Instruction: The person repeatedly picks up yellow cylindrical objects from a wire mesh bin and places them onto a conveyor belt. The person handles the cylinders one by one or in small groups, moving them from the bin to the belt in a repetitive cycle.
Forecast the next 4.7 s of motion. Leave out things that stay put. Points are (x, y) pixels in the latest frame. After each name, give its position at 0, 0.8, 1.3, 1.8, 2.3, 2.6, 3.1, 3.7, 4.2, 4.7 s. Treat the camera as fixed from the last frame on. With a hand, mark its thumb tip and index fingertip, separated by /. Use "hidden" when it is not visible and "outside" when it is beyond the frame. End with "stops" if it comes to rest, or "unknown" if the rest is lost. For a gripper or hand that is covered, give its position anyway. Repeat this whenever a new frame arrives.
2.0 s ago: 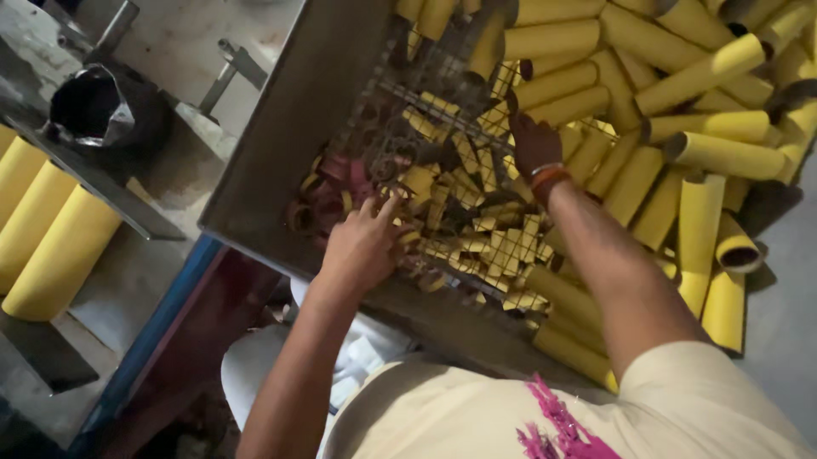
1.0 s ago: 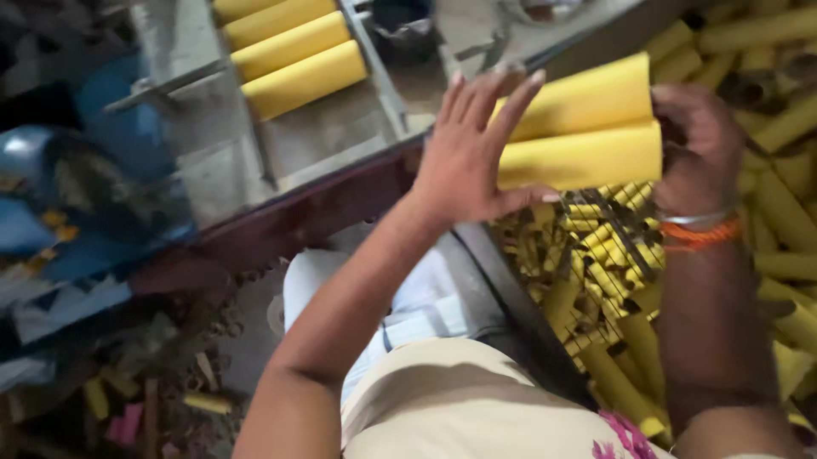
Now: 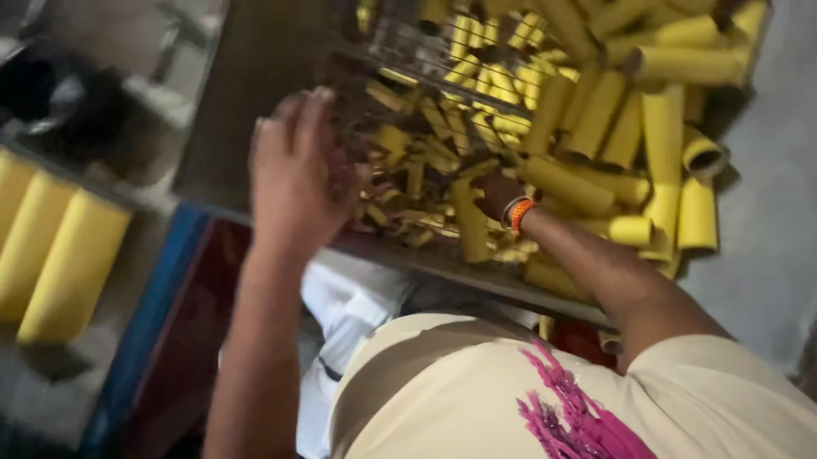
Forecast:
yellow cardboard tube: hidden hidden (381, 122) (66, 227) (76, 262) (17, 253) stops
yellow cardboard tube: (470, 219) (486, 202) (428, 152) (145, 242) (134, 263) (84, 271) stops
yellow cardboard tube: hidden hidden hidden hidden hidden (403, 49) (403, 49) (427, 26) (438, 27) (56, 276)
yellow cardboard tube: hidden hidden hidden hidden hidden (447, 115) (453, 136) (412, 41) (427, 55) (190, 268)
left hand: (349, 175)/(317, 101) (423, 196)/(419, 149) (403, 187)/(334, 111) (217, 252)/(32, 216) (196, 249)/(55, 204) (355, 182)/(312, 117) (397, 223)/(383, 205) (419, 210)/(400, 202) (422, 212)/(411, 190) (295, 258)/(125, 214)
right hand: (479, 194)/(473, 183) (472, 161)/(476, 126) (444, 91)/(435, 43) (133, 169)/(105, 141) (254, 141)/(243, 122) (465, 146)/(474, 129) (473, 171)/(470, 143) (429, 83)/(440, 66) (441, 64)/(457, 32) (295, 201)/(215, 104)

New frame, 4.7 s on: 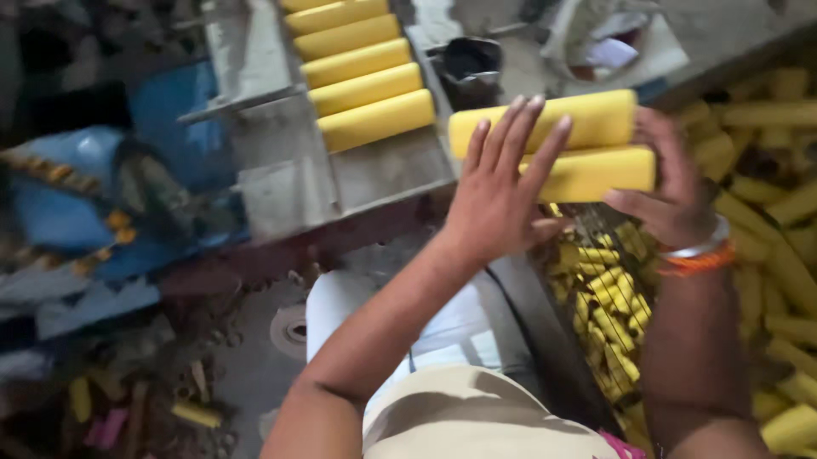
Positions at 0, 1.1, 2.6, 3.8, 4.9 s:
yellow cardboard tube: (544, 124) (351, 94) stops
yellow cardboard tube: (574, 175) (329, 61) stops
yellow cardboard tube: hidden hidden (457, 135) (341, 88) (341, 88)
yellow cardboard tube: hidden hidden (470, 180) (352, 141) (352, 141)
left hand: (562, 228)/(554, 127) (588, 288)/(615, 252) (332, 157)/(284, 119) (566, 279)/(596, 220) (556, 319)/(563, 287)
right hand: (609, 195)/(627, 118) (603, 271)/(612, 258) (530, 144)/(528, 121) (544, 314)/(547, 302) (658, 265)/(660, 246)

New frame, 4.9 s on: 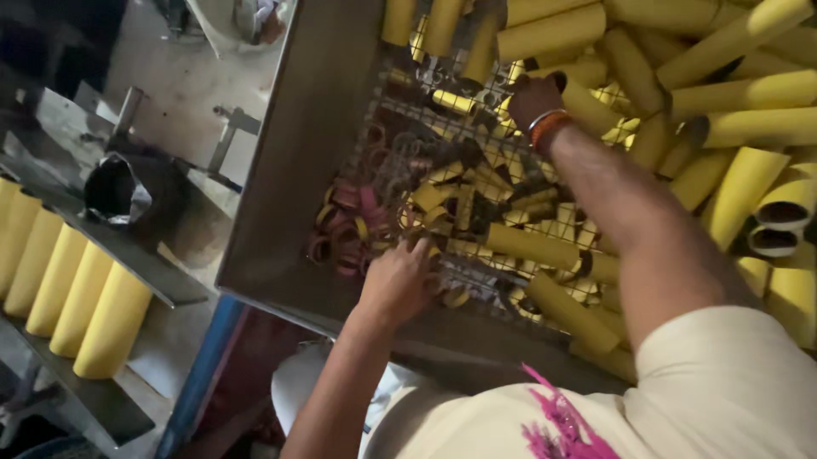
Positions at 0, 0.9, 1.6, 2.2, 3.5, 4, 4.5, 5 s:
yellow cardboard tube: (581, 105) (126, 290) (44, 316) stops
yellow cardboard tube: hidden (154, 353) (81, 348) stops
yellow cardboard tube: hidden hidden hidden (493, 145) (251, 204) (117, 326) (78, 340) (78, 340)
yellow cardboard tube: hidden hidden hidden (467, 207) (312, 252) (154, 348) (114, 360) (114, 360)
yellow cardboard tube: hidden hidden hidden hidden hidden hidden (415, 192) (482, 141)
left hand: (439, 283)/(426, 247) (234, 325)/(69, 312) (252, 279)/(173, 248) (439, 259)/(425, 216) (333, 311)/(216, 283) (199, 325)/(62, 310) (300, 291)/(250, 245) (439, 297)/(430, 255)
right hand: (521, 113)/(510, 92) (159, 258)/(123, 242) (402, 183)/(398, 169) (481, 176)/(501, 138) (362, 142)/(352, 119) (98, 315)/(88, 308) (435, 232)/(442, 221) (504, 161)/(517, 134)

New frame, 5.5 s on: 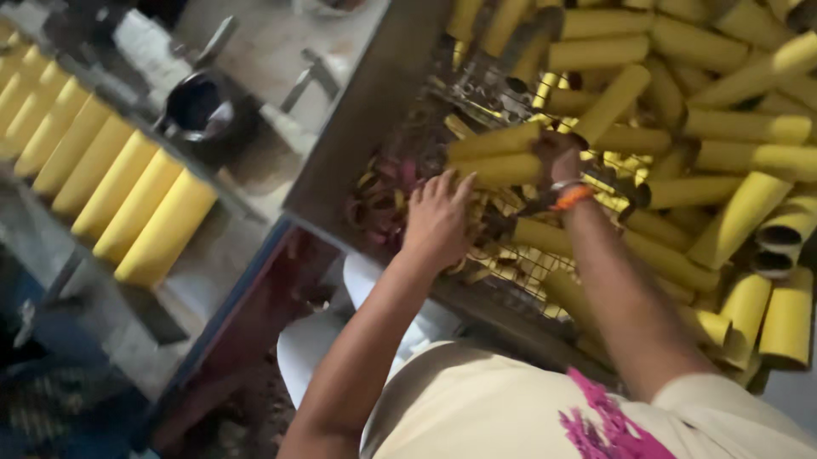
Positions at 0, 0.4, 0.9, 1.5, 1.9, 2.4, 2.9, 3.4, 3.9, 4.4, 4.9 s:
yellow cardboard tube: (494, 143) (370, 155) (194, 218) (180, 241) (102, 211) stops
yellow cardboard tube: (498, 171) (435, 176) (258, 233) (212, 257) (127, 235) stops
yellow cardboard tube: hidden hidden hidden hidden hidden hidden (545, 99) (548, 132) (354, 140) (158, 260) (96, 256)
yellow cardboard tube: hidden hidden hidden hidden hidden hidden (605, 107) (601, 113) (378, 199) (192, 281) (125, 280)
left hand: (478, 227)/(472, 170) (417, 222)/(349, 172) (267, 271)/(177, 260) (262, 258)/(170, 210) (374, 208)/(329, 142) (432, 244)/(431, 192) (428, 253)/(421, 217) (445, 254)/(434, 208) (387, 259)/(305, 208) (245, 273)/(147, 228) (405, 237)/(389, 182)
right hand: (530, 142)/(533, 137) (520, 99)/(526, 51) (299, 128)/(275, 99) (235, 194)/(236, 185) (525, 161)/(532, 159) (559, 225)/(586, 216) (555, 143)/(563, 135) (595, 141)/(594, 145) (501, 90)/(504, 74) (184, 228)/(185, 231) (466, 224)/(464, 222)

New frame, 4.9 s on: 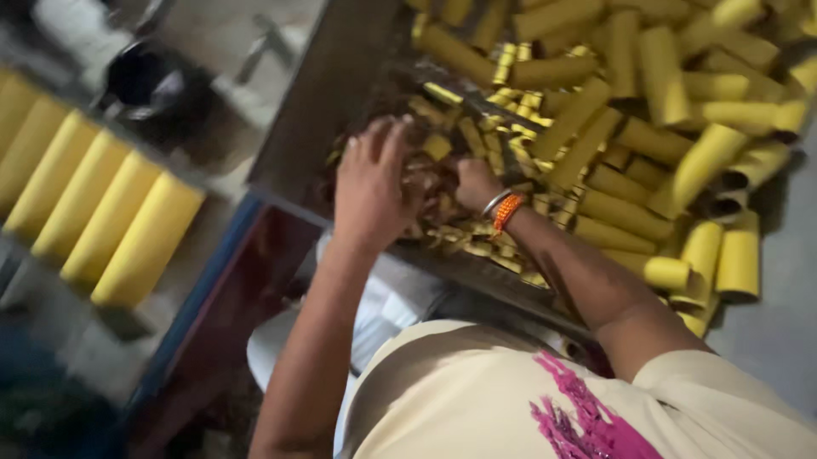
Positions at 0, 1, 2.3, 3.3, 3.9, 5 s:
yellow cardboard tube: hidden (521, 186) (165, 230) hidden hidden hidden
left hand: (415, 181)/(402, 119) (448, 224)/(444, 176) (223, 219)/(74, 192) (433, 206)/(426, 176) (413, 226)/(401, 207) (415, 238)/(389, 231)
right hand: (461, 182)/(459, 180) (570, 168)/(570, 170) (145, 142)/(120, 140) (493, 98)/(502, 78) (532, 129)/(523, 124) (514, 173)/(519, 174)

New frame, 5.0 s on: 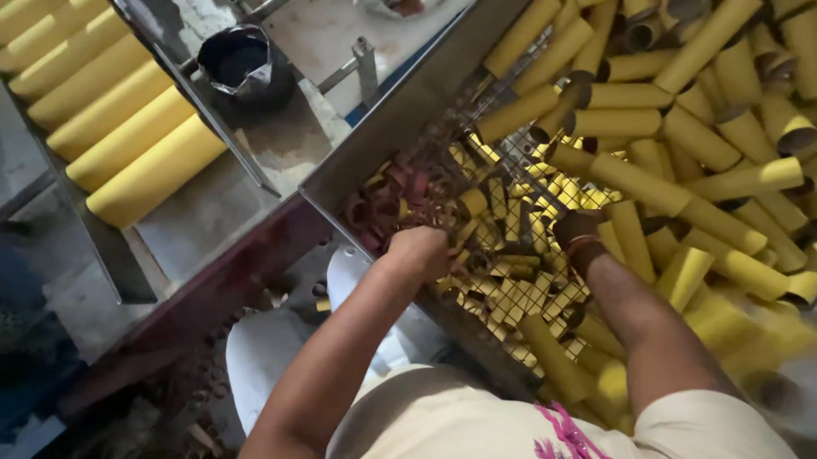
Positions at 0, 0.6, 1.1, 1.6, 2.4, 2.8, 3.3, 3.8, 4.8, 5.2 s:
yellow cardboard tube: hidden (452, 117) (193, 175) (125, 129) (125, 129) (125, 129) (125, 129) (125, 129) hidden hidden
yellow cardboard tube: hidden (475, 181) (215, 209) (139, 156) stops
yellow cardboard tube: hidden hidden hidden hidden hidden (506, 180) (171, 180) (143, 167) stops
yellow cardboard tube: hidden hidden hidden hidden hidden (517, 228) (203, 219) (169, 199) stops
left hand: (459, 268)/(433, 256) (484, 230)/(432, 120) (268, 220)/(190, 148) (429, 190)/(432, 130) (474, 224)/(474, 191) (468, 234)/(469, 220) (290, 186)/(171, 107) (318, 170)/(273, 108) (460, 238)/(454, 216) (432, 179)/(384, 127)
right hand: (555, 226)/(559, 229) (549, 113)/(560, 82) (244, 151)/(249, 151) (561, 211)/(565, 202) (524, 234)/(516, 218) (567, 163)/(563, 136) (236, 119)/(217, 109) (468, 200)/(465, 187) (586, 193)/(585, 188) (594, 183)/(583, 169)

